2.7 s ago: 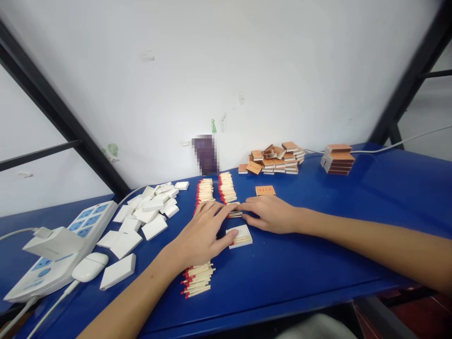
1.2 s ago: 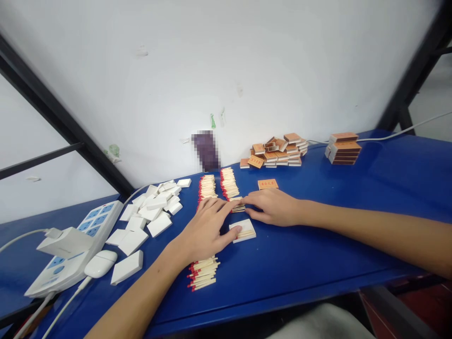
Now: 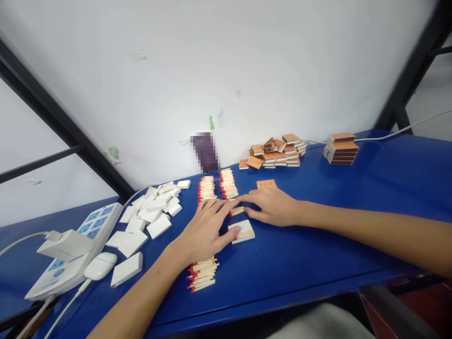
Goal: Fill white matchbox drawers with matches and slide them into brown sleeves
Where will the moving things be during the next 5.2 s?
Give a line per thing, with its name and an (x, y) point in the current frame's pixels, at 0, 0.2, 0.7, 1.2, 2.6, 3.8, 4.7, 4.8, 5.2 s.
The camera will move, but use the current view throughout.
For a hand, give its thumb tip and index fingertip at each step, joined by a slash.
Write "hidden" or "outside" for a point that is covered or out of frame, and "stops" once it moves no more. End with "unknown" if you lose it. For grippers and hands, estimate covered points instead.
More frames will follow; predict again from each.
left hand: (240, 229)/(244, 201) (240, 228)/(244, 201) (240, 229)/(243, 202) (241, 230)/(243, 204) (241, 230)/(243, 203) (241, 231)/(243, 207) (240, 232)/(243, 212) stops
right hand: (245, 209)/(237, 202) (246, 211)/(236, 204) (246, 210)/(236, 205) (246, 211)/(239, 209) (246, 211)/(237, 207) (245, 210)/(239, 213) stops

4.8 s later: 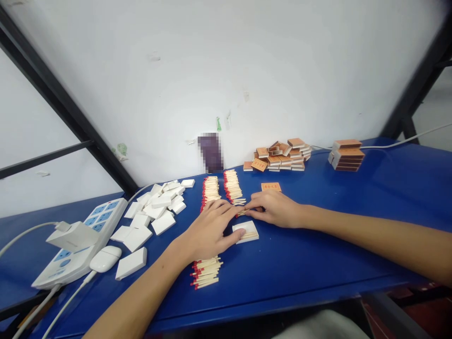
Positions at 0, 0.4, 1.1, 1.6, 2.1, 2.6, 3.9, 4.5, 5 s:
bunch of red-tipped matches: (242, 212) (242, 212) (245, 213) (245, 212) (243, 214) (248, 220) (246, 232) (247, 232) (251, 239)
left hand: (245, 232)/(248, 215) (244, 231)/(249, 212) (244, 231)/(247, 223) (244, 231)/(246, 224) (242, 228)/(241, 229) (239, 224)/(239, 228) (222, 229)/(228, 229) (218, 233)/(224, 234) (225, 232)/(235, 229)
right hand: (247, 214)/(245, 215) (247, 213)/(244, 214) (248, 215)/(251, 215) (251, 214)/(253, 214) (247, 215)/(252, 218) (258, 226)/(259, 227) (255, 235)/(251, 233) (256, 235)/(250, 233) (261, 240)/(255, 237)

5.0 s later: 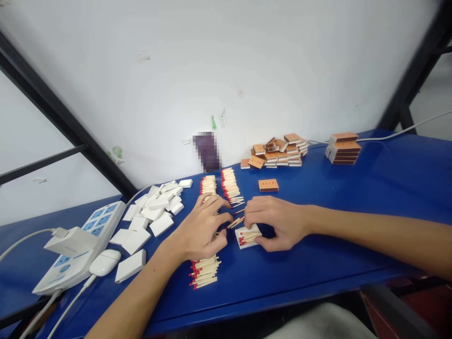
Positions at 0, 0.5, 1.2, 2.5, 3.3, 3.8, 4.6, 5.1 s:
small bunch of red-tipped matches: (236, 222) (239, 221) (238, 216) (243, 219) (258, 216) (247, 215) (251, 217) (252, 214)
left hand: (222, 232)/(232, 228) (225, 235)/(235, 230) (229, 234)/(237, 225) (226, 238)/(237, 230) (232, 234)/(241, 225) (230, 234)/(243, 227) (241, 261)/(244, 260) unknown
right hand: (258, 238)/(252, 235) (254, 215)/(249, 215) (257, 212)/(256, 213) (250, 220)/(250, 221) (263, 214)/(254, 221) (249, 218)/(247, 217) (261, 215)/(258, 216) (261, 214)/(262, 219)

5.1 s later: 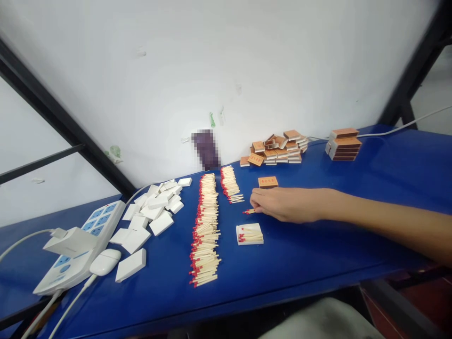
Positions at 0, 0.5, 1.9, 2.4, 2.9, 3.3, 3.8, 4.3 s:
white matchbox drawer: (249, 234) (249, 234) (249, 231) (244, 223) (252, 241) stops
bunch of red-tipped matches: (250, 234) (250, 234) (249, 231) (244, 223) (252, 241) stops
small bunch of red-tipped matches: (251, 211) (248, 228) hidden hidden hidden hidden hidden hidden
a few red-tipped matches: (238, 200) (238, 200) (238, 200) (238, 200) (236, 200) (236, 205) (241, 210) (242, 211)
right hand: (261, 211)/(262, 216) (270, 225)/(263, 231) (248, 213)/(248, 214) (253, 208)/(239, 201) (248, 204)/(240, 197) (247, 207)/(239, 206) (245, 210)/(244, 212) (247, 208)/(250, 211)

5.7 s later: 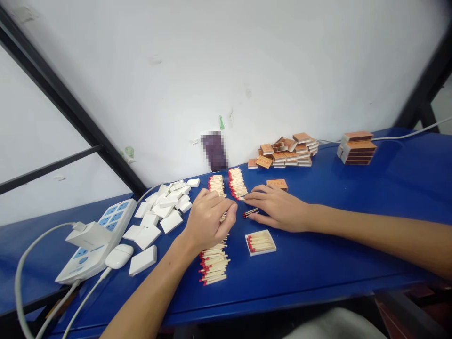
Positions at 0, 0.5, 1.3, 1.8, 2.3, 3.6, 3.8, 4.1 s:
left hand: (234, 206)/(236, 213) (234, 206)/(235, 213) (204, 185)/(210, 185) (201, 185)/(205, 184) unknown
right hand: (249, 218)/(244, 206) (250, 217)/(241, 206) (258, 215)/(252, 216) (256, 217)/(247, 210) (253, 219)/(245, 208) (253, 219)/(240, 206) (253, 219)/(239, 202) (252, 222)/(238, 200)

